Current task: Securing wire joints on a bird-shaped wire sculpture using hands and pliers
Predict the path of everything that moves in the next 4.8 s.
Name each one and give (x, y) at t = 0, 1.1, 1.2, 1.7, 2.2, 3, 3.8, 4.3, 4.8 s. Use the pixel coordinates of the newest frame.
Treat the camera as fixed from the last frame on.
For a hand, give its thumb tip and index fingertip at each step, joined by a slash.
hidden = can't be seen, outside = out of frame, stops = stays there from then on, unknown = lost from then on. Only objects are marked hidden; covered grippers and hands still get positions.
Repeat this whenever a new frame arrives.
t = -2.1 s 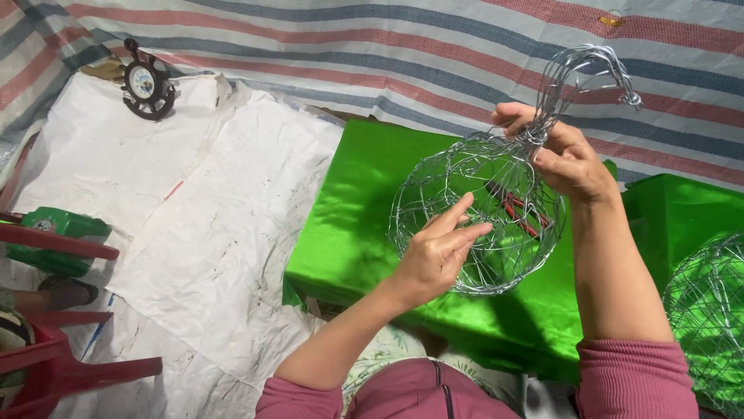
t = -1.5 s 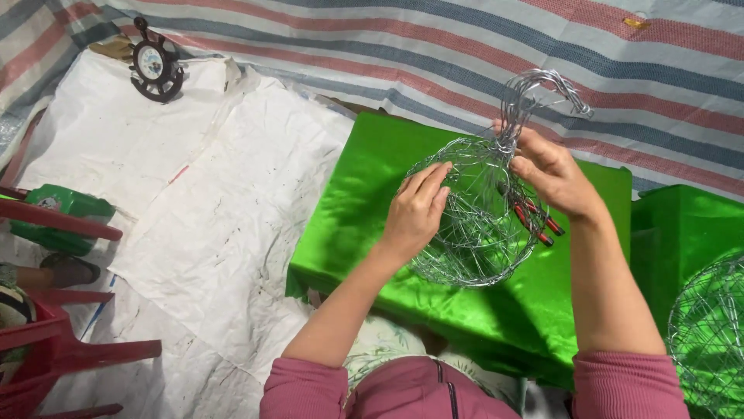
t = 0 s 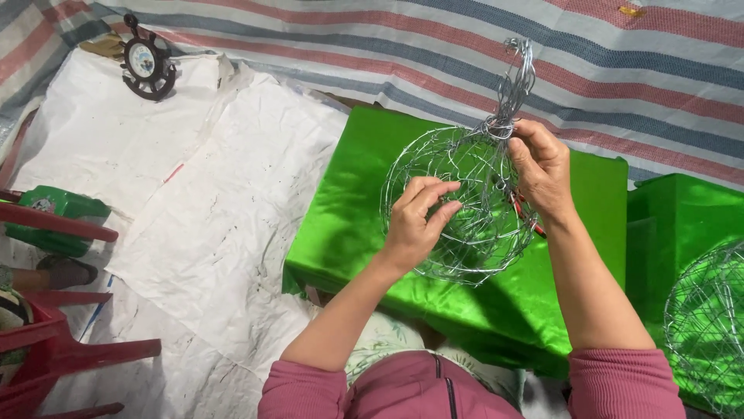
bird-shaped wire sculpture: (468, 192) (486, 197) (487, 197) (484, 197) (487, 197) (489, 196) (489, 198) (503, 204) (490, 199)
left hand: (457, 202)/(457, 184) (460, 208)/(486, 188) (461, 207)/(484, 189) (477, 206)/(484, 201) (495, 200)/(494, 210) (469, 197)/(476, 177) (477, 186)/(478, 184) (477, 185)/(480, 164) (478, 210)/(467, 169)
right hand: (511, 141)/(505, 128) (520, 167)/(524, 139) (518, 167)/(521, 140) (520, 173)/(523, 141) (519, 173)/(524, 142) (522, 176)/(524, 143) (527, 179)/(527, 143) (560, 169)/(549, 138) (558, 158)/(542, 129)

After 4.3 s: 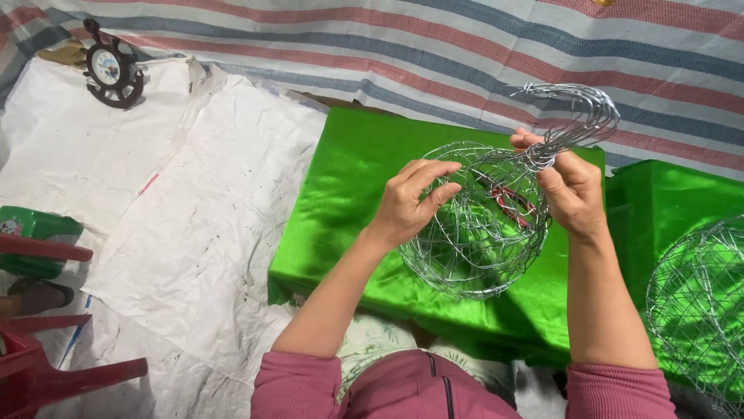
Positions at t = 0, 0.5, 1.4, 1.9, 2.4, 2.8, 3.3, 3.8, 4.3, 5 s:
bird-shaped wire sculpture: (485, 206) (472, 202) (466, 216) (448, 229) (446, 220) (448, 216) (447, 217) stops
left hand: (457, 189)/(459, 168) (460, 213)/(447, 171) (479, 163)/(482, 143) (528, 199)/(512, 143) (513, 184)/(497, 168) (507, 185)/(493, 168) (500, 187)/(485, 178) (506, 189)/(497, 154) (501, 190)/(488, 173) (500, 191)/(484, 176)
right hand: (538, 169)/(526, 138) (536, 158)/(519, 129) (540, 139)/(561, 88) (439, 163)/(476, 160) (502, 84)/(533, 129) (573, 48)/(590, 108) (527, 170)/(502, 82) (474, 150)/(478, 113) (466, 94)/(501, 161) (461, 164)/(491, 169)

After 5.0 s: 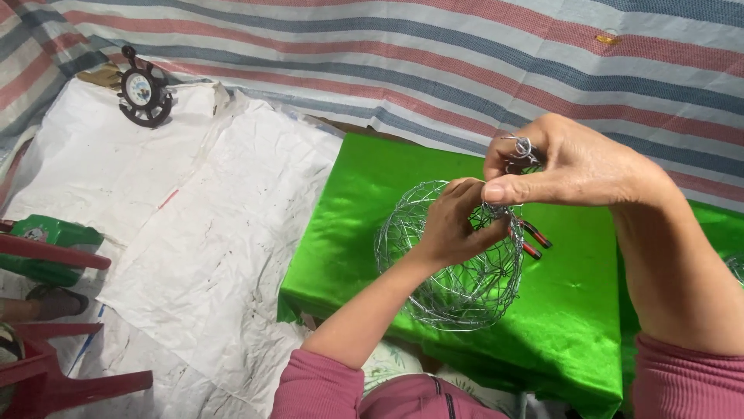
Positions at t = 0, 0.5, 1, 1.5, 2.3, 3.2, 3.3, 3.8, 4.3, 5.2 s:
bird-shaped wire sculpture: (456, 244) (460, 244) (458, 246) (460, 251) (460, 249) (474, 254) (477, 257) (492, 253) (479, 241) (466, 272)
red-handled pliers: (524, 233) (524, 233) (524, 233) (524, 233) (524, 233) (524, 233) (524, 233) (518, 225) (500, 219) (577, 196)
left hand: (511, 219)/(496, 204) (503, 216)/(493, 200) (505, 219)/(497, 200) (535, 220)/(519, 230) (544, 198)/(527, 211) (548, 144)/(554, 121) (562, 159)/(570, 119) (549, 142)/(579, 124) (566, 98)/(593, 52) (517, 131)/(523, 99)
right hand: (475, 192)/(503, 198) (521, 145)/(537, 178) (529, 137)/(537, 177) (490, 173)/(521, 210) (667, 93)/(555, 88) (548, 149)/(557, 130) (558, 144)/(558, 125) (521, 233)/(528, 219) (507, 235)/(514, 216) (574, 257)/(561, 208)

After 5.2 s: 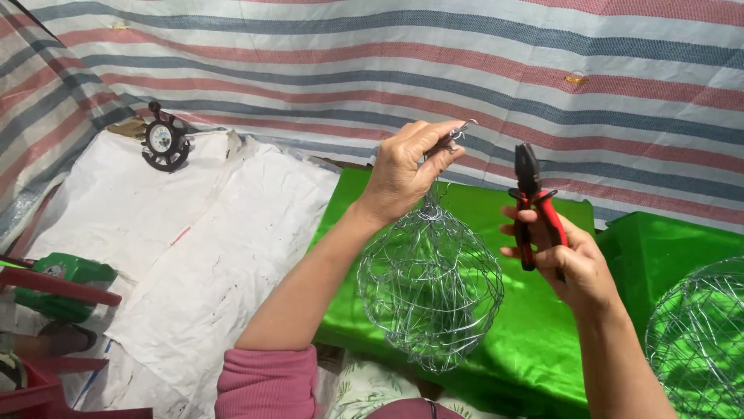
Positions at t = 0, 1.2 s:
red-handled pliers: (532, 207) (498, 184)
left hand: (461, 149)/(463, 124) (438, 138)/(456, 122)
right hand: (535, 261)/(521, 219) (509, 237)/(500, 189)

